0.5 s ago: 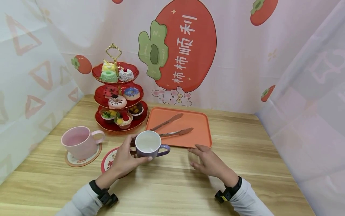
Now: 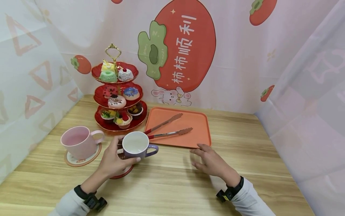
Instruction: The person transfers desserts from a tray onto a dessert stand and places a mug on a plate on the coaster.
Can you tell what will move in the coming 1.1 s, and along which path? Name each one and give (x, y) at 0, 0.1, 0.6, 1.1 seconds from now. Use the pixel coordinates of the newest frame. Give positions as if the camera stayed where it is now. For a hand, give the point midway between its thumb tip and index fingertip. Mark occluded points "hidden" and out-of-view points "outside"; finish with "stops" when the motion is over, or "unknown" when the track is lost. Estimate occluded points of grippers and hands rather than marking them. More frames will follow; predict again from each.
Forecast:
purple mug with white interior: (136, 147) (133, 147) (123, 150) (115, 152)
left hand: (130, 148) (128, 149) (116, 150) (108, 152)

